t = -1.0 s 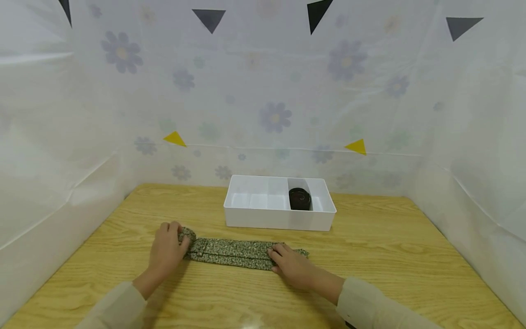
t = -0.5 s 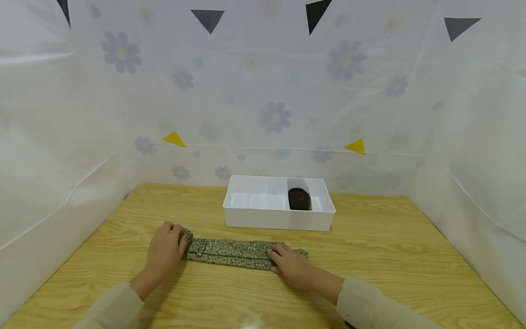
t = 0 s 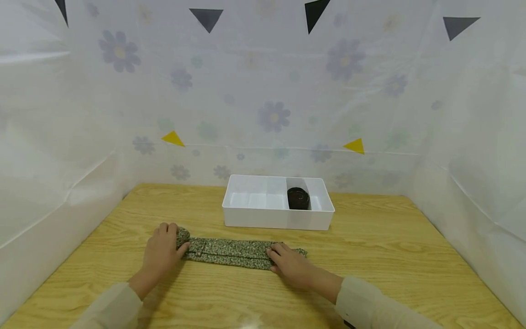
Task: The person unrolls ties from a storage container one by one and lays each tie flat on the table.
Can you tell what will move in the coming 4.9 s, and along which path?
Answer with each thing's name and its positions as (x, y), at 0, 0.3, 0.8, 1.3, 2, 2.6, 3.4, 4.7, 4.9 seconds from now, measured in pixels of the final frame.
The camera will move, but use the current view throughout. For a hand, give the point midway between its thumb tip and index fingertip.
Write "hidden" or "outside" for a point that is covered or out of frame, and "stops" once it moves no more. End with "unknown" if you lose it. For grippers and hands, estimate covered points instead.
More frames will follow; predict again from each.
green floral patterned tie: (233, 252) (232, 252) (230, 251) (228, 252) (227, 251) (225, 252) (224, 252) stops
left hand: (185, 239) (180, 237) (173, 235) (169, 233) (166, 235) (160, 233) (152, 232) stops
right hand: (268, 259) (270, 259) (270, 259) (270, 259) (270, 260) (269, 259) (270, 260) (271, 253) (277, 246)

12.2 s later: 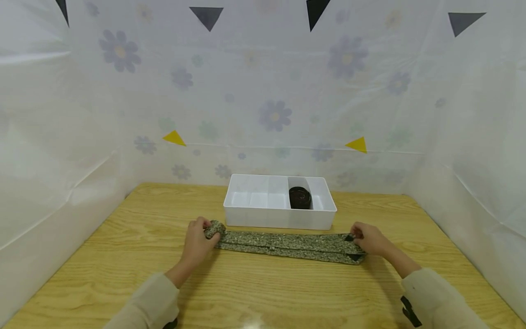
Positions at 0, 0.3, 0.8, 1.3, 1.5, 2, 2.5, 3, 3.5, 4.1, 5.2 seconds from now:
right hand: (355, 239) (355, 239) (354, 240) (355, 240) (355, 240) (354, 241) (346, 238) (328, 243) (325, 249) stops

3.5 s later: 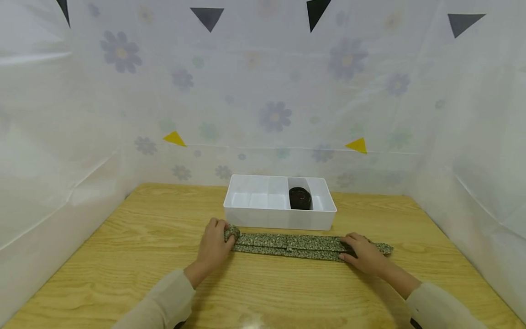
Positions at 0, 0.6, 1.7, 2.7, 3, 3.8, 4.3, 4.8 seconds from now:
left hand: (233, 233) (231, 233) (226, 233) (225, 233) (224, 233) (220, 233) (215, 232) (210, 230)

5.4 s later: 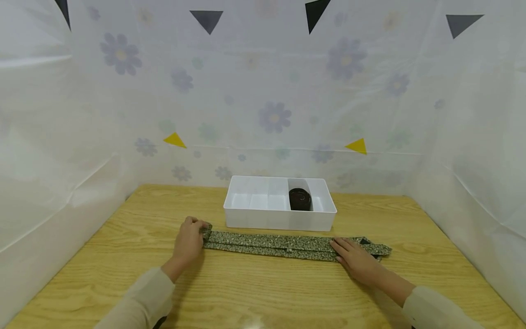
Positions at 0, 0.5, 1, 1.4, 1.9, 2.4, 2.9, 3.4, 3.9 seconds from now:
green floral patterned tie: (296, 247) (295, 247) (292, 247) (289, 246) (287, 246) (285, 246) (283, 246) (279, 246) (278, 246)
left hand: (206, 231) (206, 230) (200, 232) (193, 230) (189, 228) (186, 232) (181, 231) (175, 231) (174, 232)

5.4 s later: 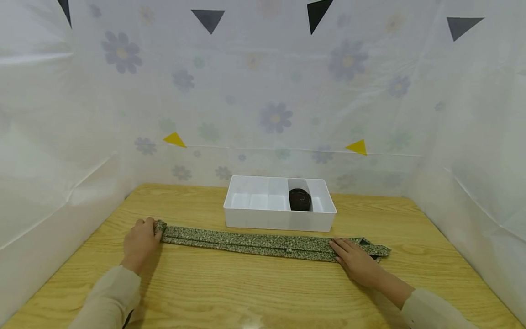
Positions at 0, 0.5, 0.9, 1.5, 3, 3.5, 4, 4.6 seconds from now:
green floral patterned tie: (273, 245) (271, 245) (269, 245) (267, 244) (261, 245) stops
left hand: (158, 230) (155, 229) (151, 228) (154, 232) (136, 234) (152, 235) (150, 237) (142, 240)

